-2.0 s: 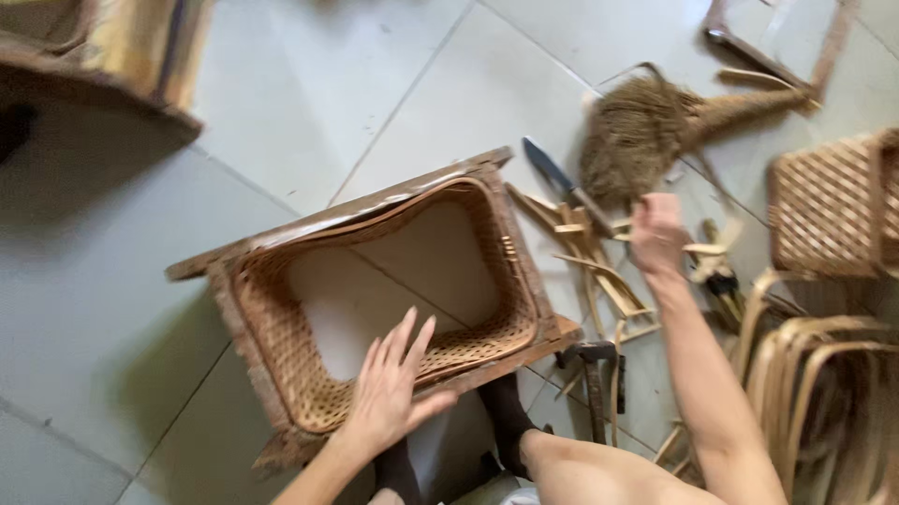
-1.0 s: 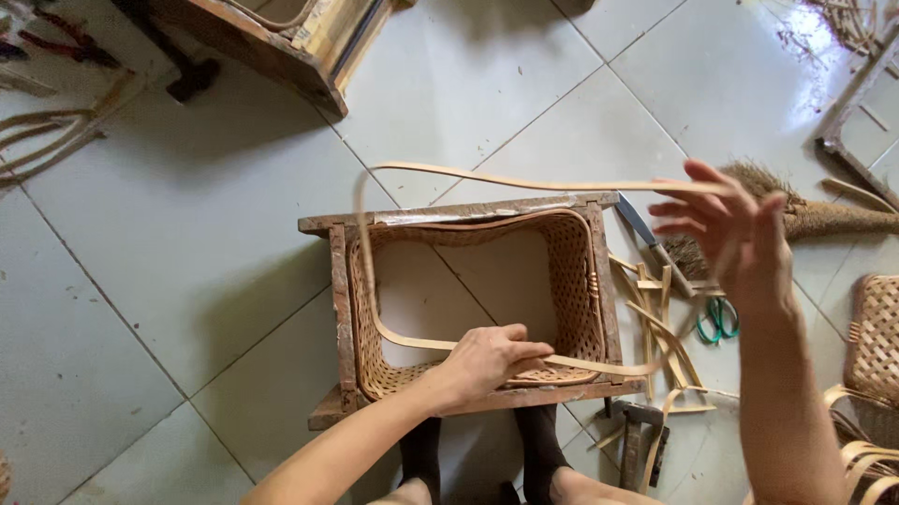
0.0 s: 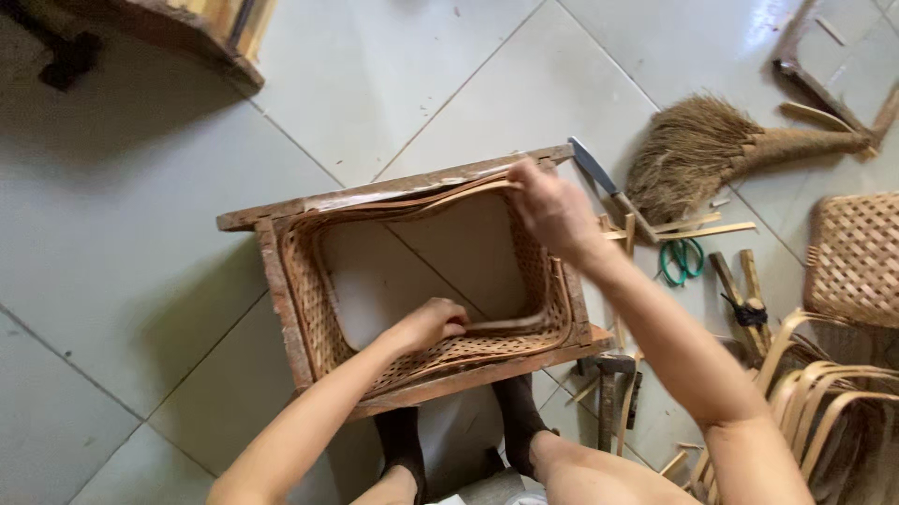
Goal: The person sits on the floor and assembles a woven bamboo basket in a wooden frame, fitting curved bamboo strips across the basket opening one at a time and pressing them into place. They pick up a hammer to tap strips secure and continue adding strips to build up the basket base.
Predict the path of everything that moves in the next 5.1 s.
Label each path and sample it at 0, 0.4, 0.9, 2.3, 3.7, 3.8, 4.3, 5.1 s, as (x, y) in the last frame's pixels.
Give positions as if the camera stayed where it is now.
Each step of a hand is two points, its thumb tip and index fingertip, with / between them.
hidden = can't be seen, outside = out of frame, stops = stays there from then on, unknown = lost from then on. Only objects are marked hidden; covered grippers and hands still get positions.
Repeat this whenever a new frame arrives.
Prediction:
bamboo strip hoop: (433, 267) (401, 281) (401, 289) (388, 295) hidden hidden hidden hidden
left hand: (465, 332)/(467, 323) (421, 310)/(424, 294) (398, 251)/(393, 230) (332, 360)/(332, 352) (359, 412)/(364, 392) (363, 413)/(367, 391) (373, 433)/(380, 390) (349, 232)/(347, 195)
right hand: (519, 185)/(519, 184) (504, 198)/(487, 189) (512, 262)/(516, 237) (408, 358)/(391, 339) (393, 410)/(379, 391) (400, 408)/(381, 388) (416, 422)/(393, 388) (407, 214)/(378, 183)

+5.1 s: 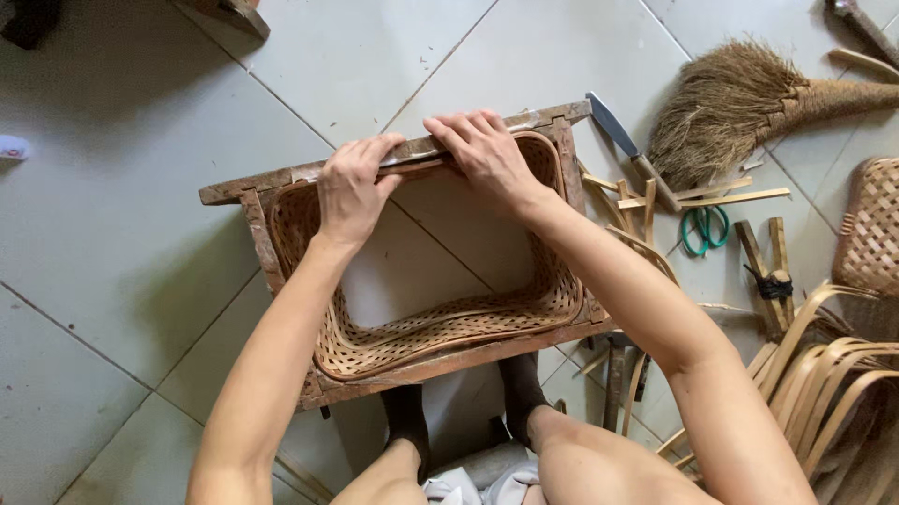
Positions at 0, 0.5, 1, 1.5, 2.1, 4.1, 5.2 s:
bamboo strip hoop: hidden hidden hidden outside (819, 207) (486, 183) (481, 194)
left hand: (397, 176)/(397, 135) (443, 363)/(453, 317) (442, 332)/(455, 302) (441, 313)/(451, 273) (527, 249)/(532, 214) (419, 348)/(399, 322) (426, 349)/(406, 322)
right hand: (458, 157)/(429, 122) (480, 362)/(471, 318) (515, 324)/(510, 296) (869, 420)/(872, 419) (706, 317)/(701, 306) (610, 124)/(608, 124) (621, 223)/(639, 175)

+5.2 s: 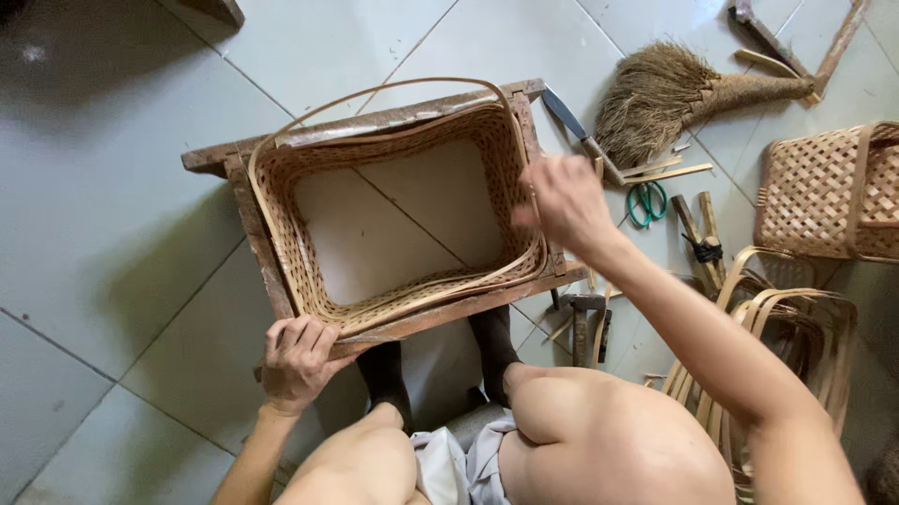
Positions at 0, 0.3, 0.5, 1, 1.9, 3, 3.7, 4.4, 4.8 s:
bamboo strip hoop: (396, 208) (391, 206) (393, 212) (406, 204) (399, 203) (443, 168) (452, 175) (458, 196) (455, 197)
left hand: (355, 352)/(334, 327) (352, 353)/(332, 326) (353, 353)/(332, 327) (364, 342)/(340, 323) (362, 333)/(334, 317) (411, 294)/(385, 274) (419, 300)/(396, 279) (414, 331)/(394, 307) (405, 340)/(387, 319)
right hand: (518, 228)/(528, 187) (529, 288)/(516, 259) (533, 287)/(521, 267) (460, 294)/(451, 283) (535, 278)/(525, 255) (564, 249)/(557, 226) (578, 282)/(569, 264) (346, 233)/(355, 226) (422, 97)/(403, 72)

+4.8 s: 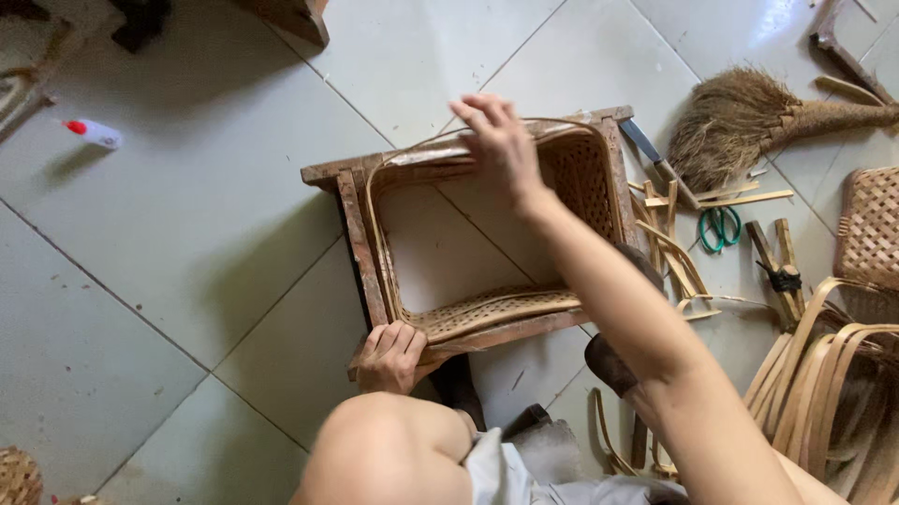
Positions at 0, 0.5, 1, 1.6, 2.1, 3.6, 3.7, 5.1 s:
bamboo strip hoop: (489, 227) (484, 242) (485, 254) (490, 247) (484, 246) (488, 237) (480, 242) (483, 267)
left hand: (432, 364)/(416, 342) (423, 343)/(405, 330) (367, 260)/(339, 259) (456, 209)/(477, 175) (501, 190)/(507, 184) (512, 185)/(505, 180) (507, 191)/(503, 181) (509, 204)/(475, 163)
right hand: (462, 132)/(446, 109) (491, 186)/(470, 171) (500, 218)/(483, 208) (491, 214)/(478, 196) (614, 229)/(634, 204) (649, 318)/(626, 290) (625, 322)/(611, 296) (465, 367)/(475, 351)

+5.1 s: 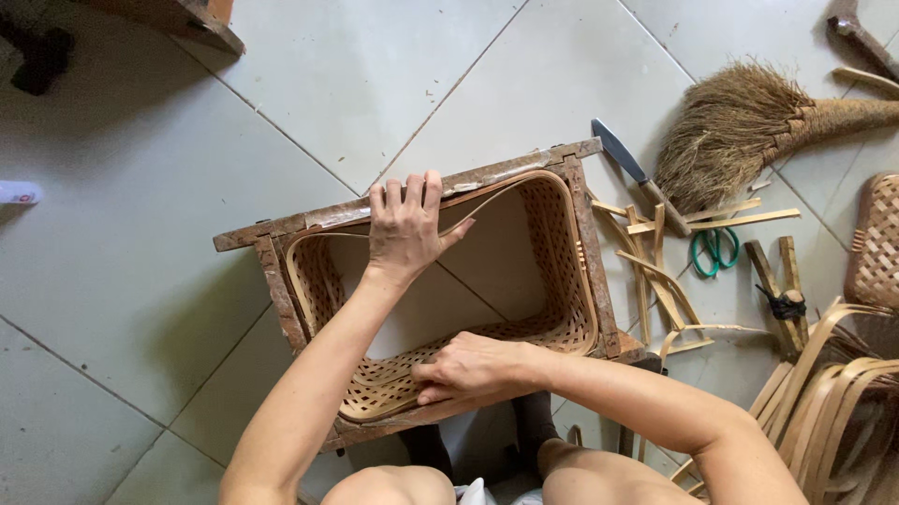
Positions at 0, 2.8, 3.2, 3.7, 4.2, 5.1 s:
bamboo strip hoop: (441, 292) (421, 286) stops
hammer with wooden handle: hidden (637, 411) (636, 406) (589, 314) (303, 220) (293, 228)
right hand: (424, 402)/(438, 381) (614, 393)/(638, 380) (613, 383)/(619, 376) (578, 288)/(568, 240) (362, 222)/(323, 168) (354, 220)/(312, 177)

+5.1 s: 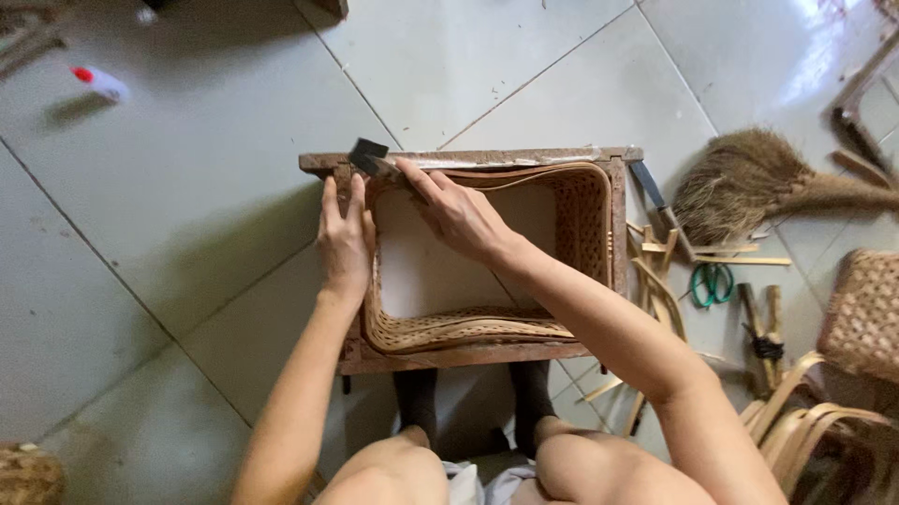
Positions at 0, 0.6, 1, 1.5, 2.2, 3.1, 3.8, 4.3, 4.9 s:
hammer with wooden handle: (403, 182) (562, 193) (669, 312) (643, 317) stops
left hand: (365, 209)/(354, 173) (374, 223)/(352, 182) (384, 305)/(387, 293) (481, 375)/(487, 316) (368, 332)/(359, 334) (484, 371)/(491, 327) (492, 356)/(498, 336) (495, 359)/(496, 339) (494, 367)/(494, 347)
right hand: (423, 200)/(402, 152) (563, 193)/(555, 188) (656, 307)/(674, 296) (665, 295)/(681, 283) (465, 340)/(448, 325) (335, 265)/(342, 262) (347, 270)/(366, 271) (342, 266)/(363, 269) (341, 279)/(360, 278)

